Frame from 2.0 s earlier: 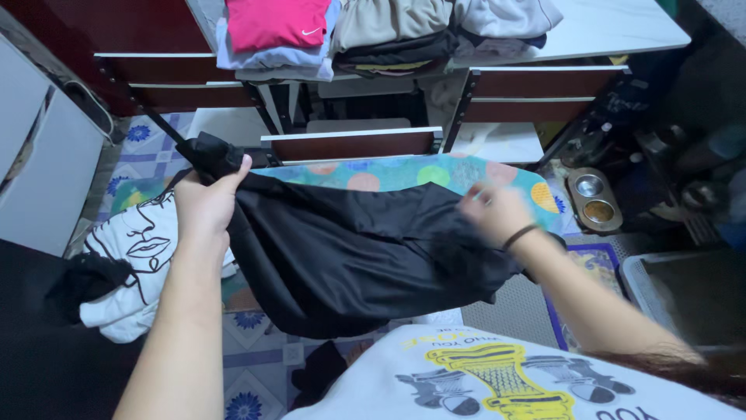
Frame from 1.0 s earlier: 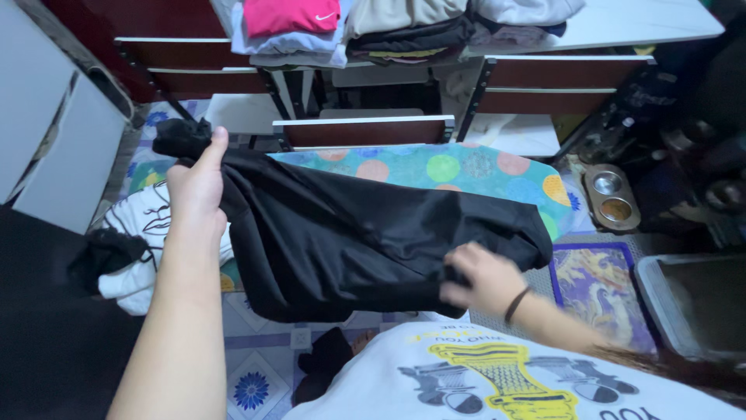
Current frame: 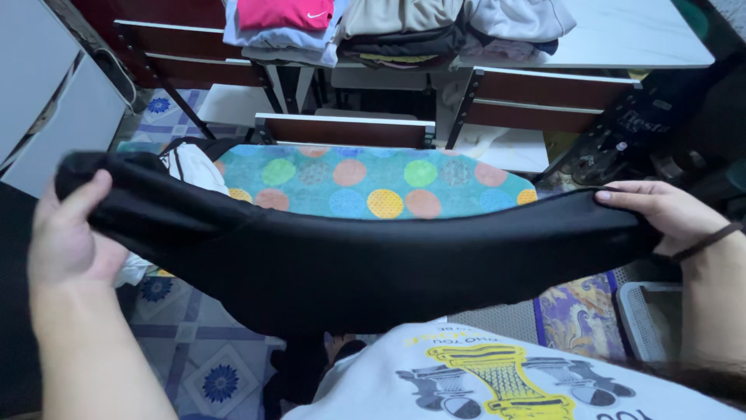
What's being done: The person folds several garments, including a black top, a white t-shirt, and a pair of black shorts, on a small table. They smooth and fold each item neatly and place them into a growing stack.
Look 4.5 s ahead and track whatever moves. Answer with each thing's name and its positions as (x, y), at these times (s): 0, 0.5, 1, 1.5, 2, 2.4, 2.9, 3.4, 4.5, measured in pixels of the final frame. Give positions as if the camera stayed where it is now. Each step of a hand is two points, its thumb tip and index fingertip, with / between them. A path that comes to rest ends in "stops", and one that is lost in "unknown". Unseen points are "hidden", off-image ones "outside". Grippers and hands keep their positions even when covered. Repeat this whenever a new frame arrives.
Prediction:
black t-shirt: (361, 271) (389, 209) (387, 199) (374, 237) (368, 236) (383, 225) (377, 217) (383, 226) (375, 237)
left hand: (103, 175)/(99, 151) (207, 112)/(193, 92) (220, 73)/(211, 49) (225, 222)/(224, 206) (234, 253)/(227, 229) (236, 257)/(241, 238) (221, 208)/(219, 206) (274, 197)/(262, 165) (248, 280)/(201, 287)
right hand: (601, 196)/(591, 197) (592, 97)/(598, 88) (577, 91)/(571, 83) (557, 208)/(551, 204) (481, 212)/(478, 194) (305, 233)/(300, 207) (306, 213)/(317, 212) (446, 178)/(443, 157) (544, 245)/(546, 257)

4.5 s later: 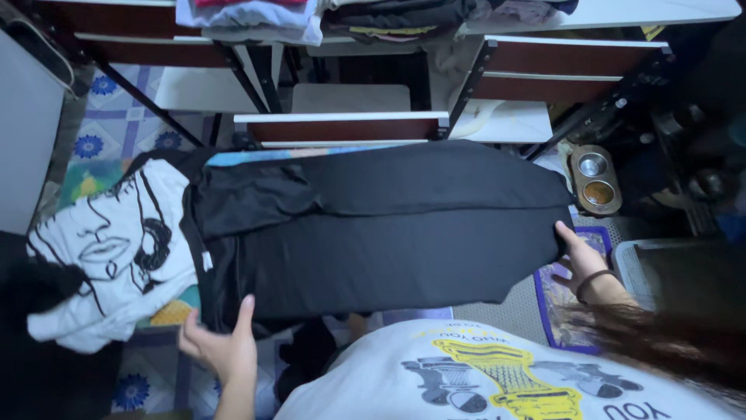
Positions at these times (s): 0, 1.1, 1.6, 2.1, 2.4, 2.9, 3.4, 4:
black t-shirt: (379, 233) (398, 249) (398, 236) (401, 216) (374, 219) (394, 219) (392, 219) (379, 228)
left hand: (244, 297)/(190, 313) (292, 386)/(294, 387) (185, 318)/(202, 315) (220, 228)/(222, 217) (207, 190)/(216, 193) (248, 188)/(250, 214) (240, 256)/(230, 224) (260, 254)/(234, 214)
right hand: (558, 224)/(557, 234) (600, 318)/(593, 321) (630, 239)/(623, 247) (610, 198)/(598, 197) (543, 174)/(547, 179) (326, 216)/(324, 226) (335, 226)/(345, 221) (452, 187)/(470, 178)

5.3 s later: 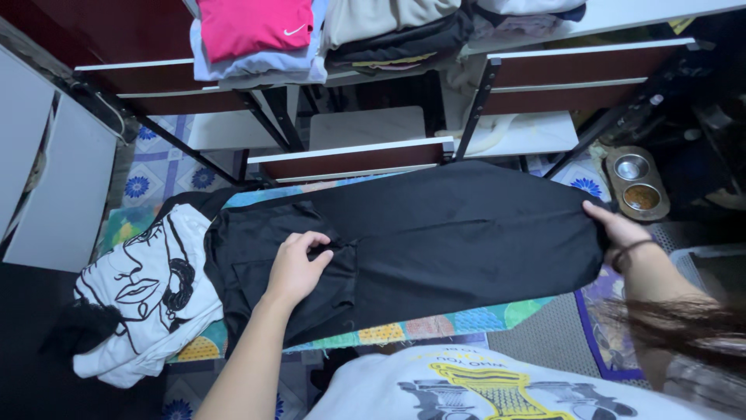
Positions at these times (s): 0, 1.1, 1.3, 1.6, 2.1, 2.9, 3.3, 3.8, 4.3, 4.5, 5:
black t-shirt: (402, 247) (347, 252) (340, 254) (337, 252) (349, 253) (350, 257) (467, 249) (405, 268) (402, 262) (407, 265) (419, 222)
left hand: (329, 254)/(325, 239) (396, 216)/(390, 208) (381, 222)/(362, 213) (402, 278)/(368, 197) (431, 302)/(433, 268) (428, 273)/(419, 257) (471, 275)/(472, 265) (364, 244)/(365, 232) (342, 287)/(344, 267) (367, 247)/(380, 259) (349, 224)/(386, 230)
right hand: (585, 204)/(578, 209) (479, 276)/(478, 269) (471, 291)/(470, 277) (486, 294)/(484, 286) (476, 244)/(494, 250) (470, 233)/(480, 223) (587, 187)/(579, 167) (419, 287)/(414, 256) (445, 256)/(446, 248) (428, 269)/(420, 254) (434, 301)/(402, 280)

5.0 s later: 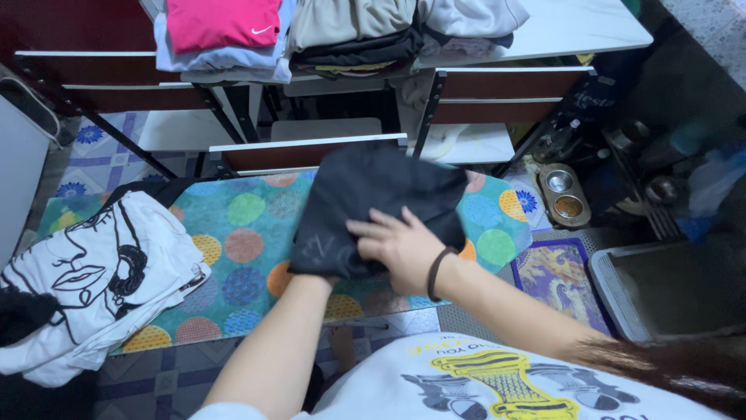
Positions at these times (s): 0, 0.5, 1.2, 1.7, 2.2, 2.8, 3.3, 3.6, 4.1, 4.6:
black t-shirt: (379, 204) (383, 238) (339, 187) (234, 27) (227, 10) (234, 3) outside (214, 4) stops
white t-shirt with black face print: (96, 276) (96, 276) (96, 276) (96, 276) (96, 276) (96, 276) (96, 276) (96, 276) (96, 276) (103, 252)
left hand: (312, 211)/(349, 218) (351, 251)/(323, 255) (275, 181)/(293, 178) (144, 11)/(154, 8) (162, 33)/(164, 35) outside (145, 44)/(98, 30) (62, 180)/(30, 182) (126, 262)/(74, 266) (144, 269)/(129, 259)
right hand: (394, 273)/(364, 255) (427, 239)/(460, 232) (373, 175)/(351, 156) (268, 12)/outside (255, 3)/(273, 9) outside (199, 25)/outside (200, 46)/outside (241, 181)/(215, 150) (308, 233)/(297, 207)

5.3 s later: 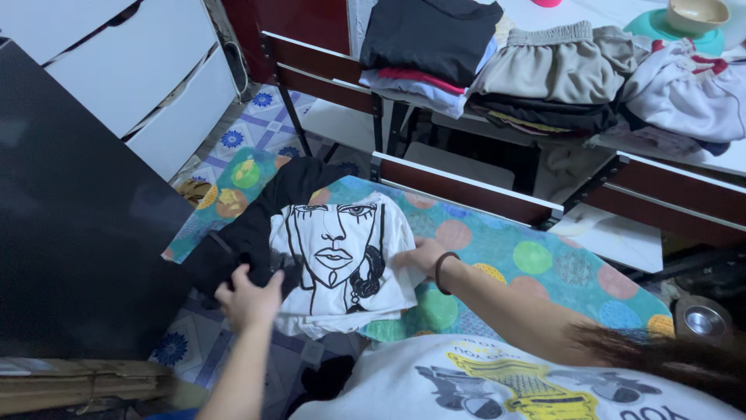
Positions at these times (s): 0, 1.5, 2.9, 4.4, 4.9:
white t-shirt with black face print: (338, 257) (419, 285) (338, 178) (640, 318) (543, 313)
white garment with gold print: (326, 325) (600, 245) (439, 273) (387, 254) (479, 290)
black shorts: (251, 239) (285, 250) stops
left hand: (280, 275)/(248, 267) (420, 318)/(420, 301) (291, 153)/(317, 132) (316, 219)/(290, 211) (494, 244)/(495, 221)
right hand: (394, 260)/(395, 252) (627, 159)/(610, 166) (443, 229)/(448, 203) (719, 199)/(687, 195) (550, 280)/(544, 256)

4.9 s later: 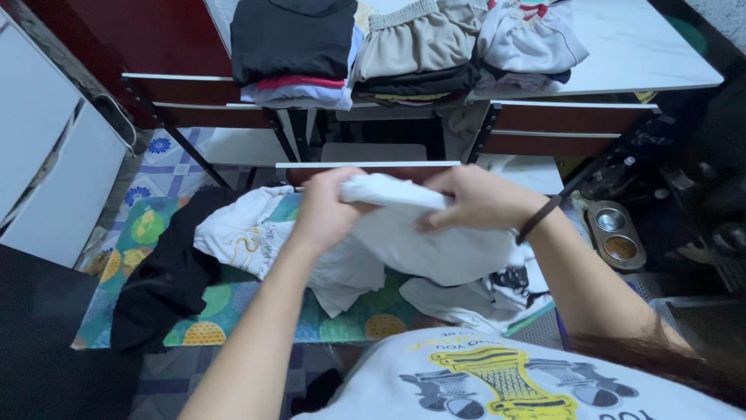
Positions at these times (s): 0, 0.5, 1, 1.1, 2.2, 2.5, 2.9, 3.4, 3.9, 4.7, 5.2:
white t-shirt with black face print: (449, 251) (429, 241) (402, 230) (386, 229) (390, 63) (380, 143) (393, 205) (379, 209) (380, 109) (391, 225) (405, 257)
left hand: (376, 204)/(371, 185) (411, 197)/(404, 168) (280, 155)/(277, 134) (237, 154)/(221, 129) (305, 78)/(263, 50) (277, 123)/(260, 112) (289, 229)/(290, 202) (263, 222)/(271, 211) (218, 78)/(212, 67) (246, 244)/(259, 240) (260, 314)/(274, 317)
right hand: (427, 219)/(422, 201) (420, 165)/(403, 144) (505, 244)/(493, 248) (542, 260)/(545, 252) (540, 104)/(548, 81) (539, 154)/(546, 142) (513, 247)/(518, 227) (445, 224)/(431, 208) (517, 38)/(511, 37) (549, 295)/(539, 287) (575, 348)/(570, 340)

